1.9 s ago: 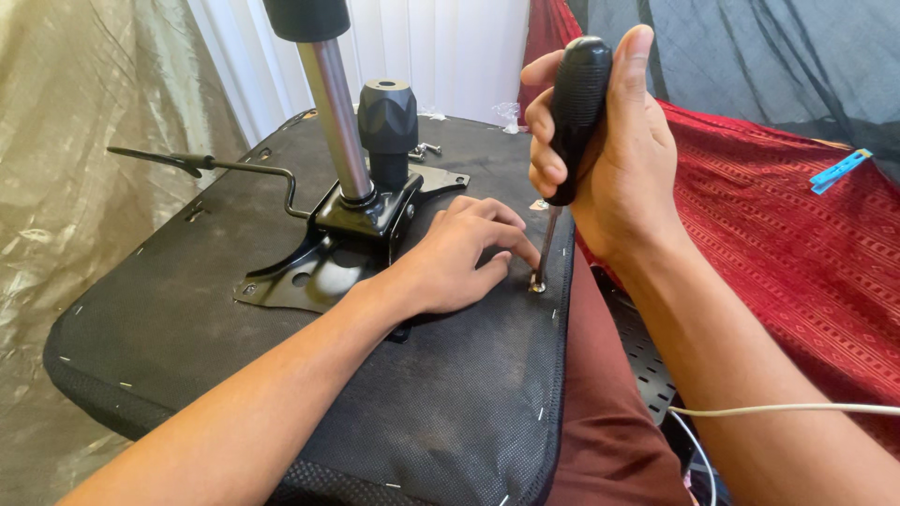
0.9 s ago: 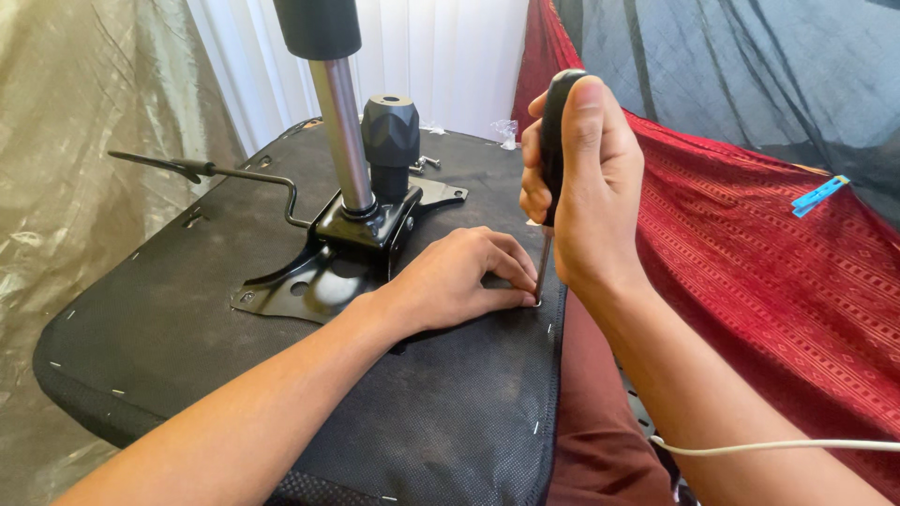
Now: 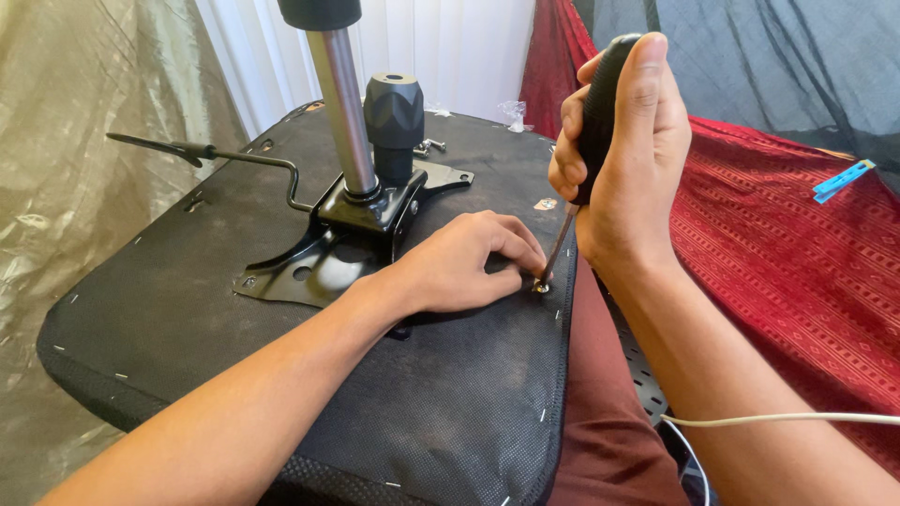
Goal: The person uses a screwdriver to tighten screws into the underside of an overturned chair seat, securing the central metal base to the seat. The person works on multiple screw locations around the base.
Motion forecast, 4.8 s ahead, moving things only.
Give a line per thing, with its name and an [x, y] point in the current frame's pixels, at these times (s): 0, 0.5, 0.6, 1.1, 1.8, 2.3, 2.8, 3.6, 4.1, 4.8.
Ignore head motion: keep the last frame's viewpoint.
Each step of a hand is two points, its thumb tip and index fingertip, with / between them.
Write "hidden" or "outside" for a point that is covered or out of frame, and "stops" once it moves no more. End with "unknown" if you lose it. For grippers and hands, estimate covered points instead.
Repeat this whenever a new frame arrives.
black-handled screwdriver: [591, 157] [594, 157] [595, 156] [591, 158] [587, 156] [581, 161] [582, 164] [577, 162] [572, 162] [583, 159]
left hand: [514, 275]/[541, 270] [515, 279]/[539, 276] [513, 280]/[539, 276] [519, 280]/[538, 278] [510, 269]/[533, 271] [506, 268]/[533, 276] [512, 278]/[535, 278] [544, 294]/[538, 279] stops
right hand: [667, 37]/[593, 84] [657, 51]/[592, 100] [661, 55]/[601, 94] [685, 45]/[595, 66] [681, 37]/[562, 77] [679, 47]/[566, 94] [665, 48]/[563, 132] [663, 31]/[556, 94] [611, 55]/[585, 82] [649, 58]/[584, 82]

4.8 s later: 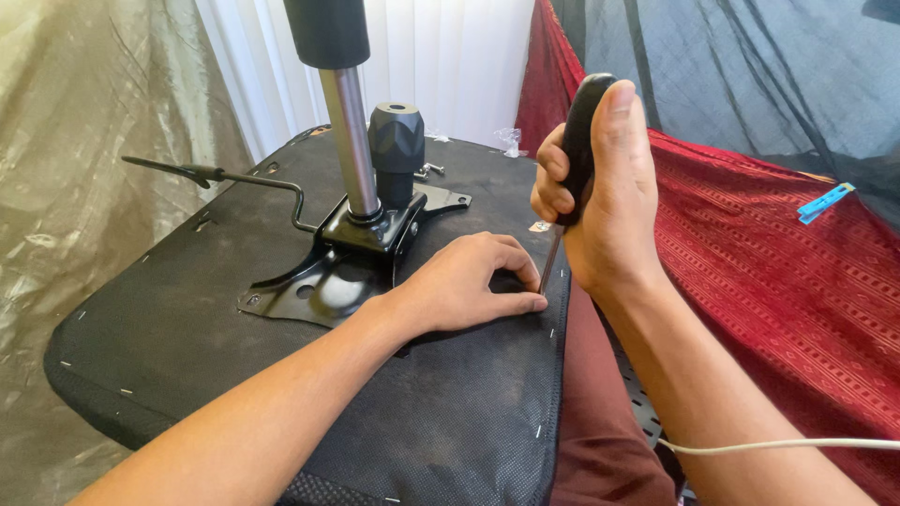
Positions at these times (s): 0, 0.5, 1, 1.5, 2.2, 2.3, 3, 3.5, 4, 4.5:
black-handled screwdriver: [575, 183] [573, 183] [564, 184] [559, 187] [571, 186] [569, 187] [576, 186] [570, 189] [598, 189] [598, 191]
left hand: [540, 307]/[527, 292] [541, 312]/[528, 294] [541, 314]/[525, 297] [540, 310]/[535, 295] [538, 311]/[534, 297] [539, 311]/[533, 298] [510, 213]/[529, 234] [511, 249]/[523, 248] [508, 286]/[540, 289] [504, 289]/[537, 288]
right hand: [634, 92]/[575, 112] [662, 76]/[550, 115] [644, 76]/[533, 120] [618, 90]/[528, 110] [666, 70]/[544, 118] [656, 82]/[542, 122] [662, 67]/[546, 120] [665, 66]/[546, 125] [693, 79]/[598, 131] [689, 87]/[609, 135]

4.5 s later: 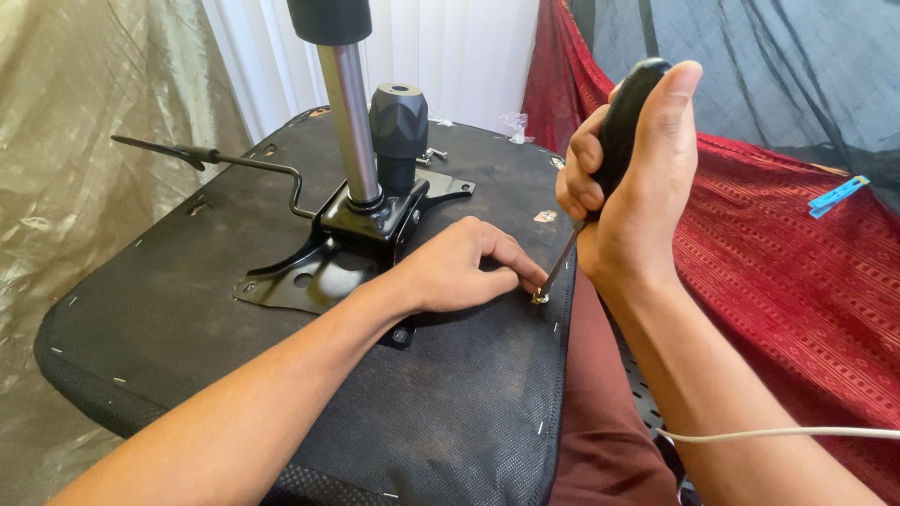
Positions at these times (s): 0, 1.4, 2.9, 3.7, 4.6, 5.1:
black-handled screwdriver: [606, 179] [589, 176] [581, 180] [597, 174] [614, 163] [623, 156]
black chair seat with metal base: [342, 275] [342, 275] [342, 275] [342, 275] [365, 283] [391, 296]
small silver screw: [541, 297] [540, 298] [550, 304] [543, 298] [564, 286] [592, 271]
left hand: [506, 278]/[539, 278] [490, 252]/[512, 244] [519, 257]/[518, 247] [369, 225]/[324, 149] [216, 221]/[174, 271] [226, 252]/[188, 277]
right hand: [706, 68]/[619, 120] [688, 74]/[588, 141] [678, 61]/[549, 127] [710, 65]/[580, 129] [730, 51]/[603, 120] [717, 62]/[602, 118]

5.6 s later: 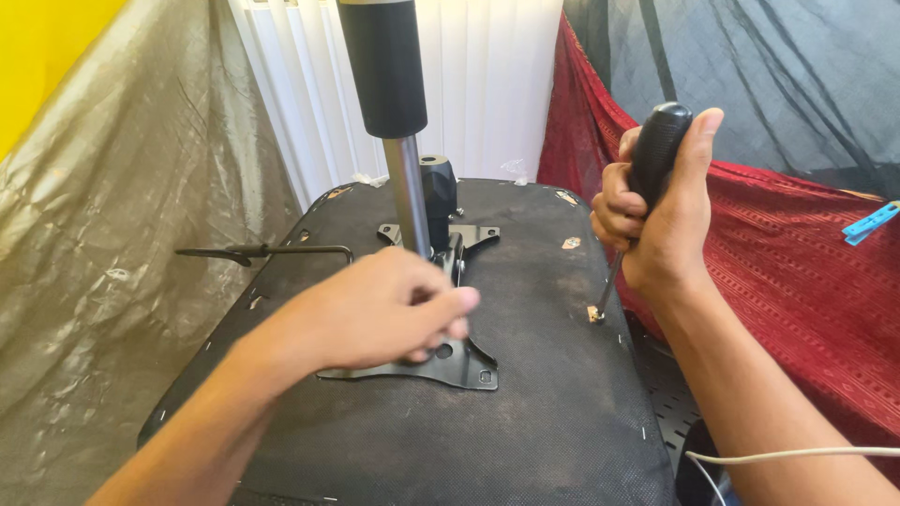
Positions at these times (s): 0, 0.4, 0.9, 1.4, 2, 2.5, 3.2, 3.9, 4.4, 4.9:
black-handled screwdriver: [638, 205] [645, 201] [629, 204] [627, 204] [634, 201] [633, 204] [626, 201] [626, 198] [623, 197] [612, 199]
left hand: [463, 302]/[444, 338] [616, 287]/[610, 288] [606, 291]/[610, 288] [605, 290]/[610, 285] [556, 268]/[583, 262] [564, 282]/[594, 279] [601, 292]/[607, 288] [602, 291]/[600, 282] [600, 291]/[601, 286] [600, 284]/[613, 278]
right hand: [736, 112]/[628, 158] [731, 118]/[642, 151] [709, 132]/[609, 156] [680, 143]/[612, 144] [705, 140]/[625, 182] [716, 146]/[611, 193] [672, 173]/[615, 192] [673, 174]/[610, 188] [633, 188]/[614, 191] [647, 181]/[589, 211]

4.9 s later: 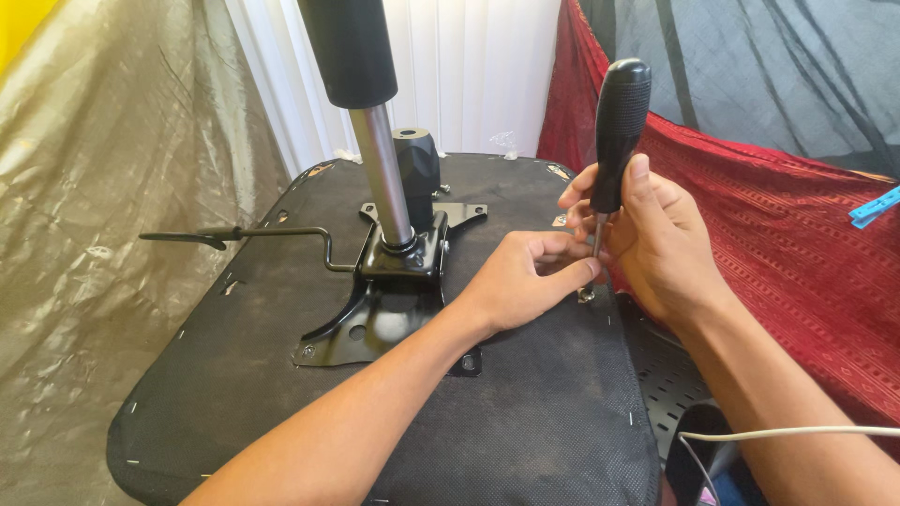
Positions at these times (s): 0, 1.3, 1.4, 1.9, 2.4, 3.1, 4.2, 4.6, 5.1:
left hand: [594, 266]/[608, 260] [538, 235]/[560, 228] [542, 242]/[564, 234] [544, 240]/[567, 235] [576, 284]/[596, 277] [596, 294]/[602, 284] [589, 281]/[610, 278] stops
right hand: [646, 156]/[584, 188] [653, 162]/[591, 188] [652, 156]/[591, 187] [657, 160]/[606, 179] [663, 165]/[592, 187] [644, 179]/[596, 191] [632, 184]/[594, 193] [635, 184]/[594, 193] [630, 183]/[585, 189]

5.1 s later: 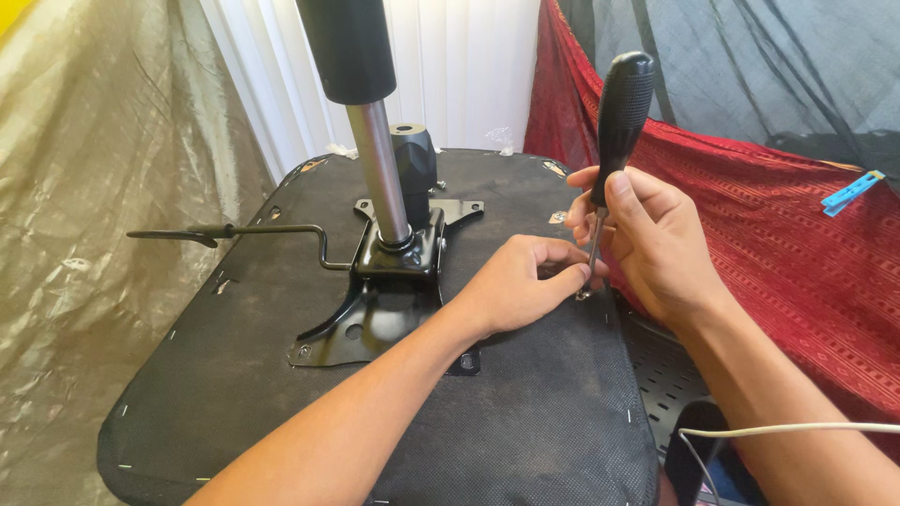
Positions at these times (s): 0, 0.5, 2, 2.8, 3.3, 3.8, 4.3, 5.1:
left hand: [585, 271]/[601, 272] [581, 272]/[598, 269] [580, 266]/[596, 261] [583, 258]/[599, 250] [582, 255]/[591, 250] stops
right hand: [619, 176]/[575, 184] [603, 187]/[580, 187] [600, 198]/[585, 192] [615, 180]/[596, 180] [626, 166]/[585, 174] [625, 167]/[604, 163] [637, 162]/[586, 174] [625, 168]/[602, 170]

